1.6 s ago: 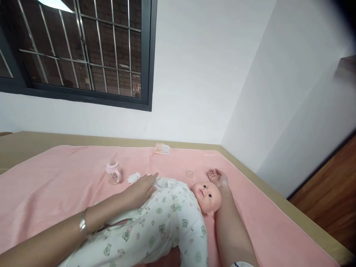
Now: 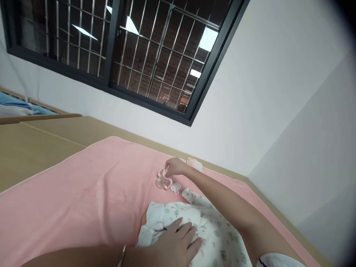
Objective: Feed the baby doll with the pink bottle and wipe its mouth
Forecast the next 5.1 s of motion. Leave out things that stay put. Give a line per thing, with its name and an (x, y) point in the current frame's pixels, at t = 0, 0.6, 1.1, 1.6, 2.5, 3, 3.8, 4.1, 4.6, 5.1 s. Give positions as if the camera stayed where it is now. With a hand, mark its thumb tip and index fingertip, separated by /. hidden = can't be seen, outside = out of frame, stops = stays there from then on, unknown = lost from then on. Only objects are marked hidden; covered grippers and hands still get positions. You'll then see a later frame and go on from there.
pink baby bottle: (164, 179) (204, 180) (222, 189) (205, 184) (203, 186) (203, 186) (218, 187) (216, 186) stops
left hand: (198, 259)/(201, 239) outside/(201, 239) outside/(201, 242) (184, 263)/(201, 241) outside/(202, 242) outside/(201, 241) (186, 262)/(202, 243) (185, 260)/(203, 243) (188, 259)/(204, 243) (188, 259)/(204, 243)
right hand: (168, 176)/(167, 170) (208, 178)/(204, 175) (224, 180)/(222, 173) (214, 192)/(213, 187) (196, 174)/(197, 174) (198, 181)/(199, 180) (223, 180)/(222, 181) (222, 180)/(223, 181) (220, 181)/(220, 180) (252, 221)/(248, 223)

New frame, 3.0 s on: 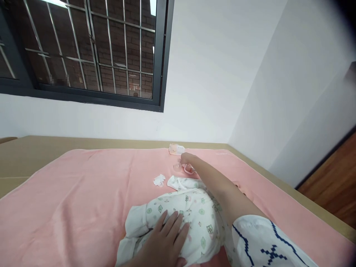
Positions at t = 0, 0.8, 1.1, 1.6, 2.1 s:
pink baby bottle: (189, 168) (202, 164) (199, 164) stops
left hand: (185, 257)/(189, 226) (177, 253)/(189, 227) (176, 251)/(191, 228) stops
right hand: (182, 166)/(184, 164) (204, 156)/(204, 158) (203, 156)/(204, 158) (201, 159)/(202, 158) (234, 183)/(231, 186)

